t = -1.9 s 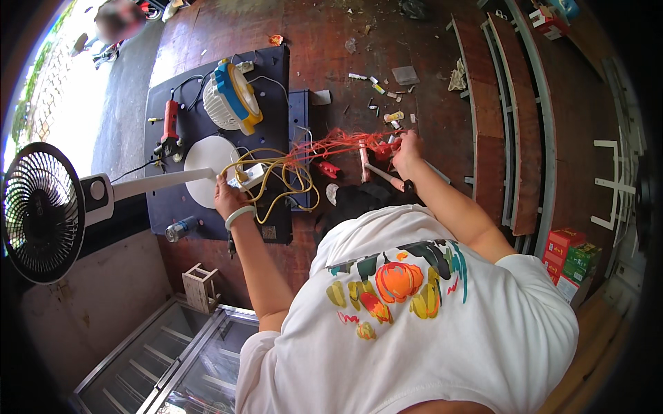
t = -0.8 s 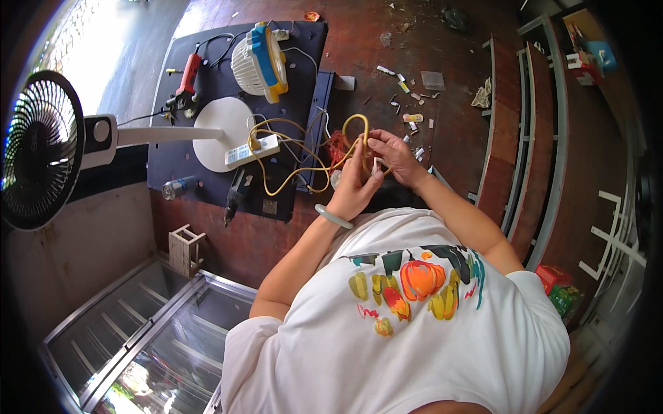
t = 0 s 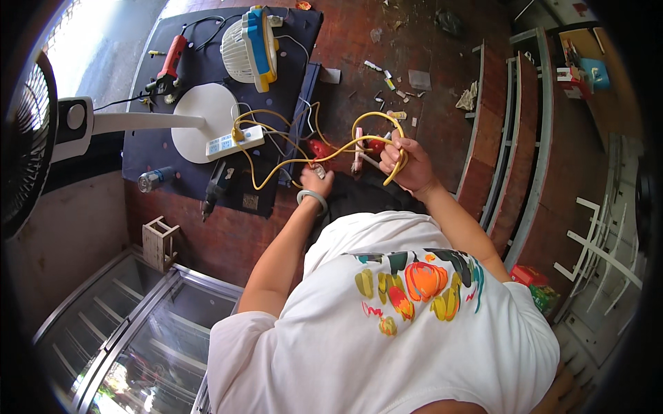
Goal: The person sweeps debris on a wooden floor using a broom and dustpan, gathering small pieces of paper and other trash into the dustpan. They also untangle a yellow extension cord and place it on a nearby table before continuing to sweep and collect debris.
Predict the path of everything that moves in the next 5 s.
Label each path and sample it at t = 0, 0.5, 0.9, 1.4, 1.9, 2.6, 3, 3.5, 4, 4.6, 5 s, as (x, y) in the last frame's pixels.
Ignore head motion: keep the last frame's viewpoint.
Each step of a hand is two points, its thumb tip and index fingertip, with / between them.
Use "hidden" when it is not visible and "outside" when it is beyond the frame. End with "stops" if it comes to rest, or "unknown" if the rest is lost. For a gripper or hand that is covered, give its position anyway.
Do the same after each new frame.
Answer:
yellow extension cord: (347, 148) (346, 142) (343, 143) (341, 155) (297, 206) (195, 235) (198, 216) (164, 180) (227, 165) (240, 165) (240, 165)
tangled red string: (320, 160) (317, 142) (345, 149) (371, 152) (348, 161) (380, 127) (447, 69) (469, 117) stops
pink broom: (366, 156) (366, 156) (366, 156) (366, 156) (366, 156) (366, 156) (366, 156) (373, 171) (404, 160) (399, 167) (384, 161)
left hand: (332, 172)/(312, 168) (296, 147)/(284, 149) (321, 146)/(329, 143) (354, 165)/(347, 157) (260, 214)/(259, 222) (92, 328)/(96, 323) (111, 240)/(113, 232) (66, 235)/(66, 227) (187, 178)/(193, 179) (293, 262)/(291, 261) (316, 272)/(315, 271)
right hand: (405, 141)/(403, 149) (405, 142)/(402, 149) (374, 147)/(367, 138) (371, 143)/(350, 143) (368, 132)/(363, 142) (439, 62)/(429, 60) (508, 37)/(495, 30) (387, 169)/(392, 171) (422, 189)/(418, 188) (428, 185)/(427, 187) (402, 159)/(400, 158)

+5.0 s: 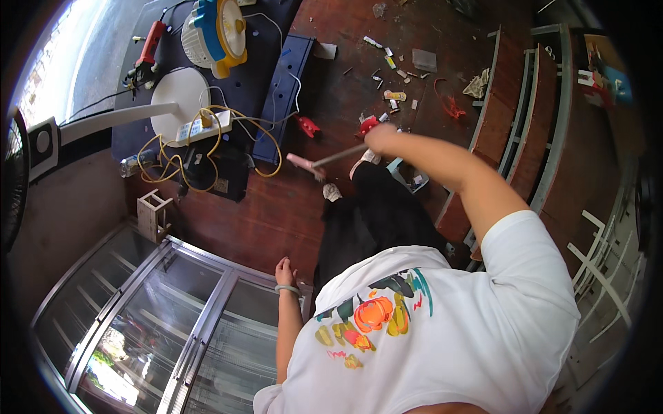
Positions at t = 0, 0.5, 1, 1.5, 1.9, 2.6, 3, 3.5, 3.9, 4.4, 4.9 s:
pink broom: (340, 155) (384, 63) (361, 150) (396, 88) (361, 158) (343, 270) (334, 202) (362, 182) (370, 230) (374, 271) (387, 280)
small red wrapper: (308, 126) (353, 38) (396, 5) stops
red and orange snack wrapper: (368, 125) (368, 125) (368, 125) (397, 106) (405, 104) stops
gray square scrap: (325, 51) (330, 41) (341, 23) stops
pile of small paper scraps: (394, 96) (394, 96) (394, 96) (389, 101) (389, 111) (389, 111) (389, 111) (390, 100) (389, 91) stops
left hand: (286, 258)/(286, 257) (291, 260)/(292, 258) (298, 253)/(300, 251) (277, 234)/(280, 232) (246, 215)/(248, 213) (236, 202)/(239, 203) (227, 198)/(230, 200) (228, 199)/(232, 200) (262, 201)/(263, 201) (431, 236)/(417, 247) (427, 224)/(428, 225)
right hand: (379, 148)/(378, 145) (433, 83)/(433, 80) (423, 162)/(417, 153) (446, 127)/(442, 115) (408, 186)/(410, 177) (336, 292)/(332, 299) (310, 201)/(309, 207) (332, 231)/(343, 223) (369, 270)/(357, 279) (346, 322)/(357, 314) (350, 320)/(357, 316)

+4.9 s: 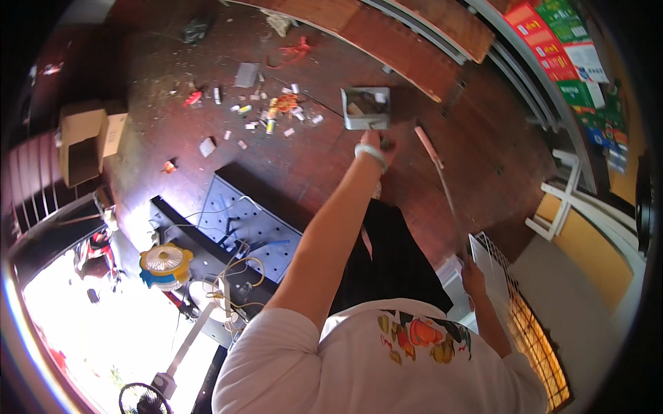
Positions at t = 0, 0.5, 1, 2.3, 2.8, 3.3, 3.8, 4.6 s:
pink broom: (449, 197) (422, 172) (394, 171) (376, 235) (382, 214) (361, 242) (390, 211) (331, 231)
long-handled green dustpan: (366, 108) (339, 164) (338, 208) (337, 201) (321, 197) (315, 191) (300, 194) (379, 263)
left hand: (378, 133)/(379, 132) (299, 283)/(303, 279) (309, 291)/(308, 294) (344, 273)/(344, 274) (318, 268)/(321, 266) (292, 273)/(294, 277) (320, 325)/(323, 327) (417, 362)/(420, 363)
right hand: (465, 268)/(470, 255) (445, 226)/(450, 212) (418, 214)/(420, 197) (418, 265)/(413, 253) (408, 258)/(407, 242) (398, 283)/(398, 266) (432, 235)/(427, 220) (378, 219)/(366, 214)

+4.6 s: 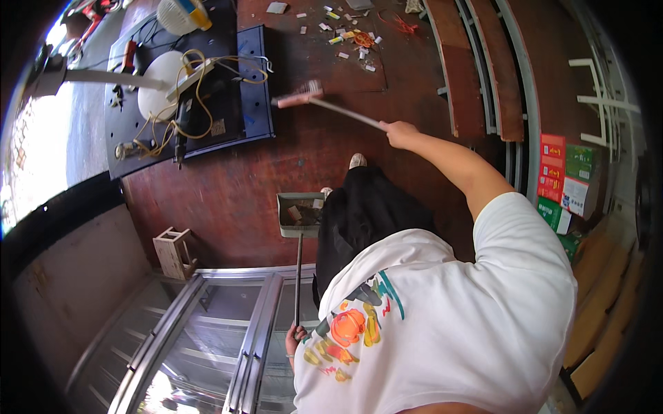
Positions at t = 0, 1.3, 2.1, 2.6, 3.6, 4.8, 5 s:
pink broom: (344, 112) outside outside (409, 17) outside (413, 28) (428, 51)
long-handled green dustpan: (300, 214) (295, 131) (319, 58) (312, 6) outside (312, 10) (313, 21)
pile of small paper scraps: (344, 37) (344, 37) (344, 37) (337, 14) outside stops
left hand: (293, 324)/(295, 327) (351, 240)/(357, 243) (337, 136)/(341, 137) (295, 46)/(296, 45) outside outside outside
right hand: (391, 133)/(382, 125) outside/(358, 2) outside (447, 40)/(442, 42) (341, 18)/(341, 20) (393, 45)/(392, 54) (410, 72)/(407, 80)

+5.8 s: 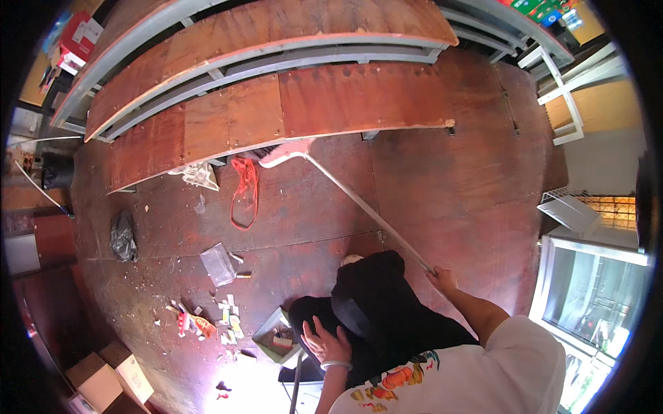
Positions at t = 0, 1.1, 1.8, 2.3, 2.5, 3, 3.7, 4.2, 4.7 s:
pink broom: (357, 201) (357, 170) (347, 163) (326, 161) (315, 151) (346, 210) (369, 193) (353, 224) (363, 190)
tape roll with blue and white label: hidden hidden hidden (285, 214) (285, 214) (285, 214) (287, 214) (297, 101) (324, 85)
left hand: (338, 331)/(313, 321) (324, 339)/(308, 328) (328, 335)/(310, 327) (331, 342)/(313, 334) (331, 348)/(313, 340) (334, 340)/(317, 331) (290, 221)/(286, 204) (319, 117)/(306, 102) (357, 194)/(356, 190)
right hand: (427, 273)/(435, 275) (394, 227)/(401, 229) (379, 212)/(384, 216) (349, 198)/(354, 204) (327, 173)/(335, 182) (430, 286)/(434, 287) (425, 279)/(428, 277) (432, 297)/(438, 299) (422, 262)/(426, 268)

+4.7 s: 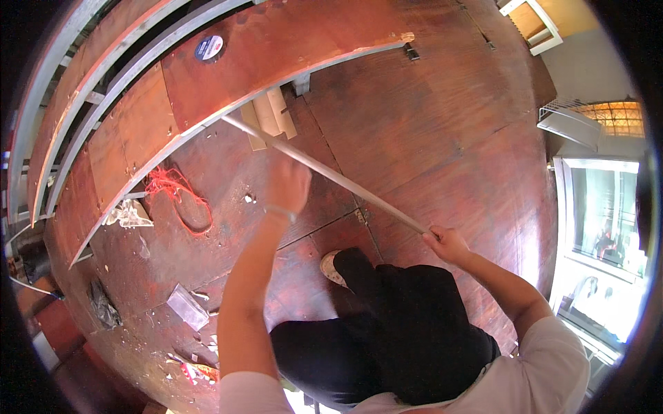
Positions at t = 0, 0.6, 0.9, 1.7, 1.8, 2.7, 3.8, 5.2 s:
tangled red string: (174, 193) (174, 193) (174, 193) (174, 193) (159, 195) (232, 258) stops
pink broom: (311, 164) (319, 137) (313, 203) (247, 140) (258, 149) (306, 115) (231, 138) (145, 243)
flattened brown cardboard box: (268, 117) (237, 208) (196, 336) (192, 347) stops
left hand: (301, 174)/(299, 168) (224, 248)/(225, 245) (220, 351)/(212, 354) (294, 390)/(274, 375) (295, 389)/(276, 375) (294, 385)/(278, 369) (291, 393)/(278, 378) (321, 408)/(305, 402)
right hand: (424, 237)/(432, 242) (398, 221)/(408, 226) (452, 286)/(451, 284) (299, 168)/(307, 166) (358, 201)/(366, 199) (374, 174)/(384, 178) (254, 164)/(269, 170) (209, 247)/(228, 242)

